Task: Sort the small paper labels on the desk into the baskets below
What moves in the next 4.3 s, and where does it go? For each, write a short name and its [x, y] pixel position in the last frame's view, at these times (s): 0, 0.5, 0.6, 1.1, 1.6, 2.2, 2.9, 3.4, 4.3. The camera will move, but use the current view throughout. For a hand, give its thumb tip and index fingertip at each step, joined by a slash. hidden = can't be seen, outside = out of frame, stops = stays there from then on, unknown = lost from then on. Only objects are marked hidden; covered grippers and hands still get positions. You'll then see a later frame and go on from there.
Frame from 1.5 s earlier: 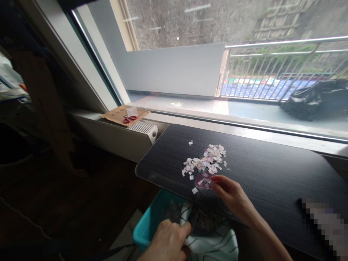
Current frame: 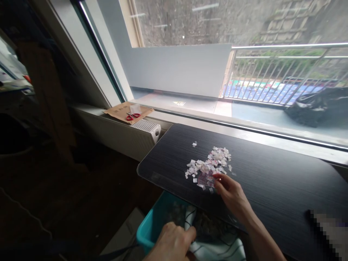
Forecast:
translucent pink plastic scraper: [206, 179] [205, 187] [207, 184] [203, 188] [205, 179] [207, 188] [214, 200] [227, 193] [224, 183]
teal plastic basket: [162, 221] [163, 220] [163, 221] [157, 220] [157, 221] [157, 222] [158, 223] [176, 226] [190, 231]
white fabric basket with black lines: [215, 236] [215, 233] [215, 235] [206, 233] [208, 234] [208, 235] [210, 238] [232, 249] [248, 259]
small narrow white paper label: [202, 186] [196, 193] [196, 193] [197, 201] hidden hidden hidden hidden hidden
small white square paper label: [195, 181] [195, 181] [195, 181] [195, 181] [195, 181] [199, 201] hidden hidden hidden
left hand: [185, 257]/[192, 247] [185, 254]/[192, 243] [185, 253]/[192, 244] [175, 253]/[183, 244] [176, 253]/[183, 245] [178, 255]/[185, 247] [178, 258]/[185, 250] outside/[207, 257] outside
right hand: [215, 181]/[213, 177] [215, 187]/[212, 183] [215, 186]/[211, 183] [214, 191]/[209, 188] [214, 184]/[211, 179] [216, 193]/[211, 190] [224, 200]/[218, 196] [239, 202]/[234, 195] [234, 191]/[226, 187]

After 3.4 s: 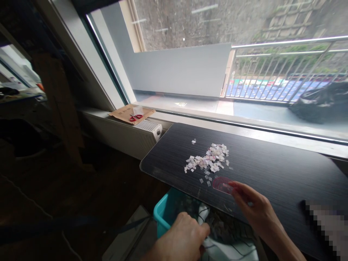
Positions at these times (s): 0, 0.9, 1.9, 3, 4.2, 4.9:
translucent pink plastic scraper: [222, 185] [219, 176] [220, 188] [216, 183] [211, 177] [200, 196]
teal plastic basket: [175, 215] [187, 219] [189, 218] [186, 218] [175, 215] [173, 217]
white fabric basket with black lines: [226, 235] [240, 243] [240, 241] [237, 238] [226, 234] [225, 239]
left hand: [199, 246]/[203, 242] [216, 257]/[217, 251] [218, 257]/[217, 249] [215, 255]/[214, 247] [197, 248]/[200, 241] [200, 244]/[200, 237]
right hand: [233, 192]/[229, 186] [228, 183]/[222, 179] [231, 195]/[225, 192] [225, 191]/[221, 187] [219, 181]/[216, 177] [211, 199]/[206, 197]

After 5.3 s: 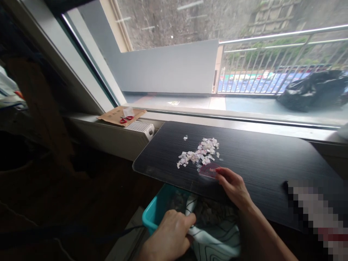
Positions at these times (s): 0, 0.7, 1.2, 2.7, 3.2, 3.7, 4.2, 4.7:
translucent pink plastic scraper: [209, 171] [208, 168] [214, 164] [214, 166] [214, 165] [207, 170] [206, 164] [204, 164]
teal plastic basket: [166, 210] [164, 204] [163, 204] [171, 211] [174, 207] [171, 207] [169, 211] [174, 215]
white fabric basket with black lines: [214, 225] [208, 220] [207, 218] [216, 229] [221, 222] [219, 221] [219, 222] [224, 225]
small translucent grey labels: hidden [198, 167] [198, 167] [198, 167] [198, 167] [198, 167] [195, 174] [195, 174]
left hand: [186, 236]/[190, 233] [192, 226]/[188, 223] [192, 218]/[187, 215] [196, 221]/[194, 218] [197, 227]/[198, 224] [192, 231]/[195, 228] [190, 244]/[192, 239] [198, 246]/[197, 242]
right hand: [216, 174]/[214, 172] [217, 169]/[214, 170] [222, 165]/[220, 166] [221, 166]/[218, 166] [223, 166]/[220, 166] [214, 171]/[212, 170] [214, 168]/[210, 167] [211, 166]/[209, 168]

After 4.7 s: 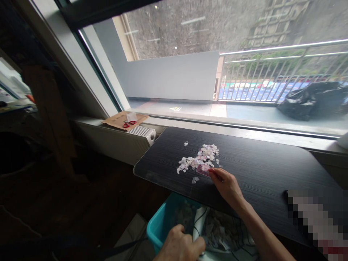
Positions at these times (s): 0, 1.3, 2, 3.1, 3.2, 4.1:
translucent pink plastic scraper: [204, 170] [197, 186] [201, 187] [206, 170] [203, 173] [199, 183]
teal plastic basket: [172, 223] [178, 230] [171, 231] [169, 221] stops
white fabric basket with black lines: [224, 235] [225, 240] [224, 246] [219, 233] stops
small translucent grey labels: [195, 180] [190, 195] hidden hidden hidden hidden
left hand: [197, 256]/[196, 252] outside/[204, 258] outside [192, 256]/[193, 249] [193, 257]/[193, 249] [194, 260]/[195, 251]
right hand: [211, 173]/[209, 174] [205, 191]/[202, 191] [210, 190]/[206, 189] [212, 175]/[209, 174] [211, 177]/[207, 177] [208, 188]/[203, 188]

